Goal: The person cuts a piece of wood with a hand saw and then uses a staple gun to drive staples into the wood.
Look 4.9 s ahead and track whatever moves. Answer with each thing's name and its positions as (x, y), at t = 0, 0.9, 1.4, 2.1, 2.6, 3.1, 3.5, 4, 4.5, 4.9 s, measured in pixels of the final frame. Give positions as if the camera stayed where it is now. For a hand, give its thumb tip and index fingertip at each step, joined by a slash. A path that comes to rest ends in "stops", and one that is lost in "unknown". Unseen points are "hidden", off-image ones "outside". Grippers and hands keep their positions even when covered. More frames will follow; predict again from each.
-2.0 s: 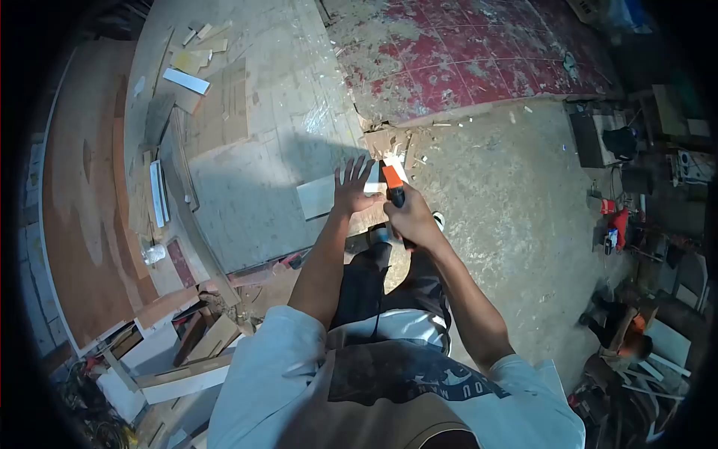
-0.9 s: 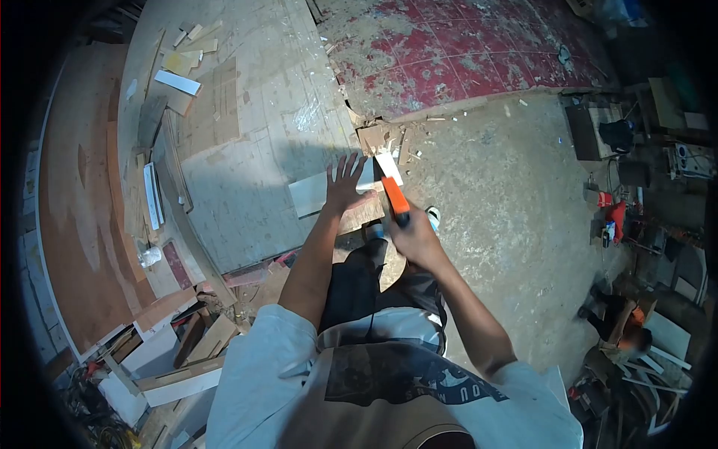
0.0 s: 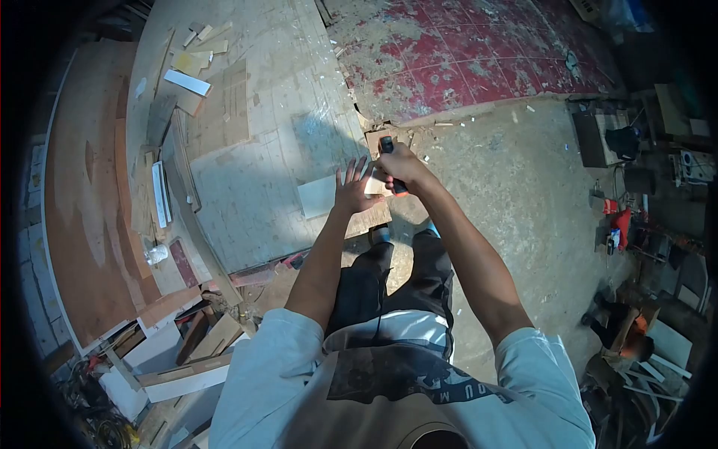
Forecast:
hand saw with orange and black handle: (386, 147) (382, 157) (403, 169) (401, 175) (394, 169) (408, 191) (391, 170) (430, 245) (424, 280) (421, 275)
left hand: (382, 200)/(371, 162) (383, 200)/(374, 161) (385, 198)/(372, 160) (384, 203)/(375, 164) (384, 201)/(374, 162) (386, 201)/(374, 163) (385, 202)/(375, 163) (385, 202)/(374, 162) (384, 216)/(378, 175) (379, 205)/(363, 162)
right hand: (378, 163)/(380, 166) (375, 163)/(376, 166) (396, 192)/(396, 184) (397, 205)/(394, 192) (390, 191)/(387, 181) (406, 223)/(406, 210) (388, 193)/(386, 181) (433, 296)/(437, 282) (429, 337)/(435, 309) (430, 328)/(443, 320)

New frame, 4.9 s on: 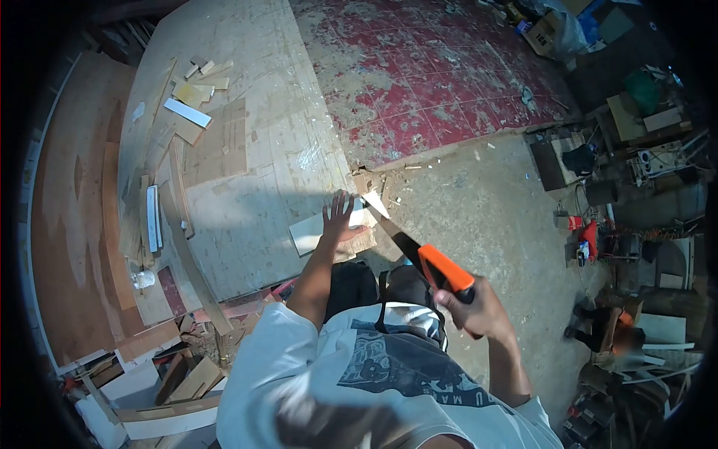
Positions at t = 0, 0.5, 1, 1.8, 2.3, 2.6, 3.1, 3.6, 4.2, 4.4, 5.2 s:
hand saw with orange and black handle: (421, 255) (412, 260) (454, 230) (468, 207) (478, 185) (499, 160) (462, 161) (462, 159) (490, 138) (478, 146) (400, 108)
white-faced wooden board: (320, 229) (318, 227) (319, 226) (297, 207) (329, 180) (299, 209) (320, 183) (327, 191) (288, 212) (303, 223) (325, 189)
left hand: (365, 232)/(351, 194) (355, 231)/(341, 195) (356, 237)/(355, 200) (336, 210)/(322, 171) (341, 188)/(328, 170) (338, 201)/(324, 164) (336, 198)/(315, 179) (340, 209)/(314, 181) (326, 208)/(311, 172) (347, 220)/(327, 184) (307, 172)/(338, 164)
right hand: (435, 296)/(443, 293) (421, 308)/(426, 296) (484, 248)/(486, 243) (502, 254)/(501, 245) (532, 231)/(528, 216) (548, 176)/(545, 161) (526, 205)/(523, 191) (530, 199)/(526, 180) (568, 127)/(554, 114) (536, 159)/(530, 147) (419, 158)/(423, 147)

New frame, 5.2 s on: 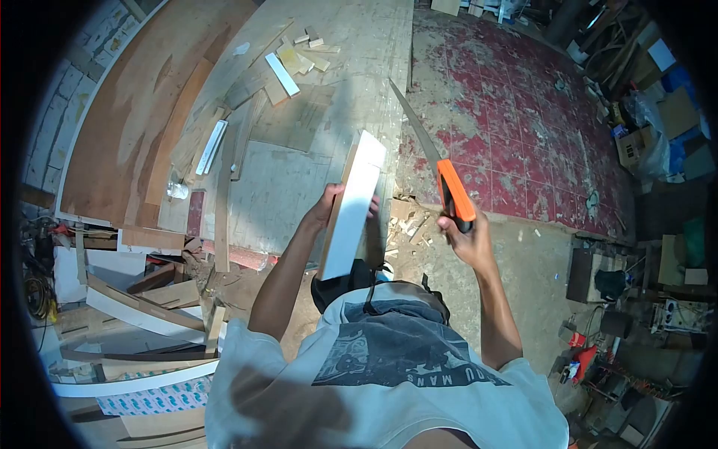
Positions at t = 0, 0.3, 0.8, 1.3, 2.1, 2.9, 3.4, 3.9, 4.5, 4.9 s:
hand saw with orange and black handle: (442, 168) (444, 164) (408, 169) (457, 172) (463, 184) (461, 195) (463, 204) (464, 209) stops
white-faced wooden board: (353, 205) (344, 230) (351, 244) (365, 204) (378, 213) (381, 218) (385, 225) stops
left hand: (344, 185)/(375, 190) (337, 192)/(394, 222) (354, 197)/(402, 242) (302, 198)/(301, 197) (323, 196)/(322, 197) (330, 198)/(328, 198) (313, 189)/(328, 199) (317, 195)/(330, 204) (295, 194)/(325, 195) (292, 196)/(321, 190)
right hand: (436, 219)/(446, 211) (421, 200)/(434, 177) (431, 205)/(444, 199) (441, 196)/(453, 201) (446, 218)/(457, 218) (444, 227)/(455, 225) (448, 233)/(457, 235) (447, 238)/(458, 241) (449, 238)/(459, 241) (451, 236)/(464, 239)

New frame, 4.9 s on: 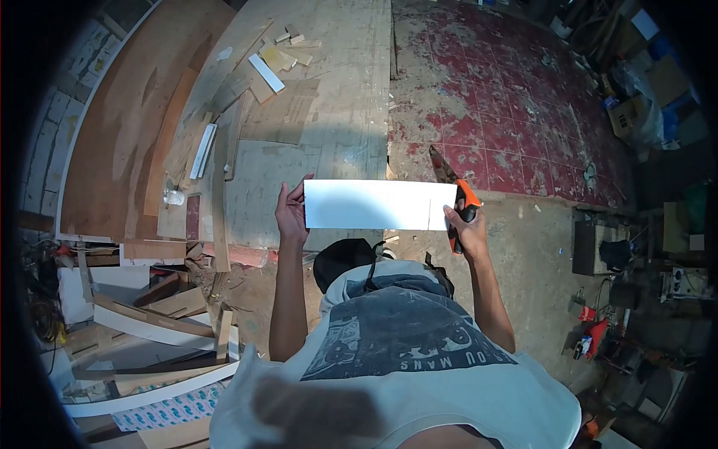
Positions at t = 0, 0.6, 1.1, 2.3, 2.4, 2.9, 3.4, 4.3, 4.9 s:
hand saw with orange and black handle: (457, 184) (461, 196) (445, 234) (399, 239) (400, 237) (395, 221) (390, 213) (395, 202) (391, 206)
white-faced wooden board: (379, 204) (397, 208) (390, 207) (372, 216) (372, 216) (365, 220) (348, 218) stops
left hand: (282, 182)/(311, 175) (376, 219)/(362, 182) (376, 209)/(387, 200) (374, 234)/(378, 198) (373, 234)/(377, 199) (366, 239)/(370, 202) (377, 237)/(381, 201) stops
right hand: (445, 208)/(459, 210) (453, 210)/(464, 212) (442, 212)/(441, 225) (388, 270)/(393, 258) (388, 270)/(391, 260) (382, 246)/(388, 234) (377, 239)/(382, 228) (384, 212)/(384, 211) (381, 218)/(382, 215)

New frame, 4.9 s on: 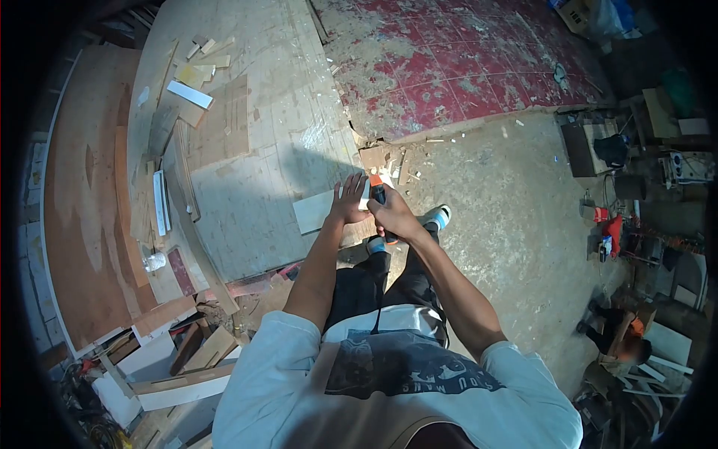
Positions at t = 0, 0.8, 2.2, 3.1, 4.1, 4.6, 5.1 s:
hand saw with orange and black handle: (376, 183) (387, 198) (395, 222) (375, 187) (389, 207) (378, 190) (378, 189)
right hand: (370, 202)/(369, 196) (383, 224)/(381, 219) (390, 256)/(386, 243) (370, 206)/(369, 198) (383, 238)/(381, 230) (373, 213)/(372, 202) (376, 213)/(373, 200)

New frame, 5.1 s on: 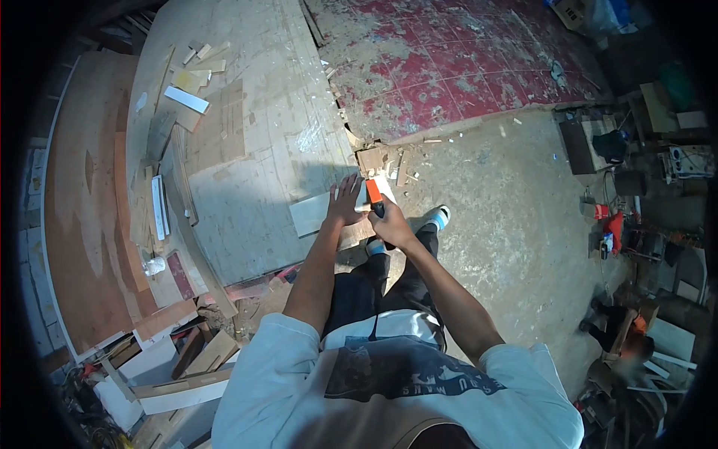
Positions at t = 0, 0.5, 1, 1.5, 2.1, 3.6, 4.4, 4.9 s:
hand saw with orange and black handle: (372, 190) (378, 213) (377, 203) stops
white-faced wooden board: (324, 210) (324, 210) (325, 208) (339, 206) stops
right hand: (370, 214)/(368, 201) (368, 244)/(377, 222) (376, 232)/(375, 214) (377, 232)/(378, 213) (377, 230)/(377, 215) (378, 230)/(378, 216) (378, 227)/(376, 207) (376, 229)/(378, 217)

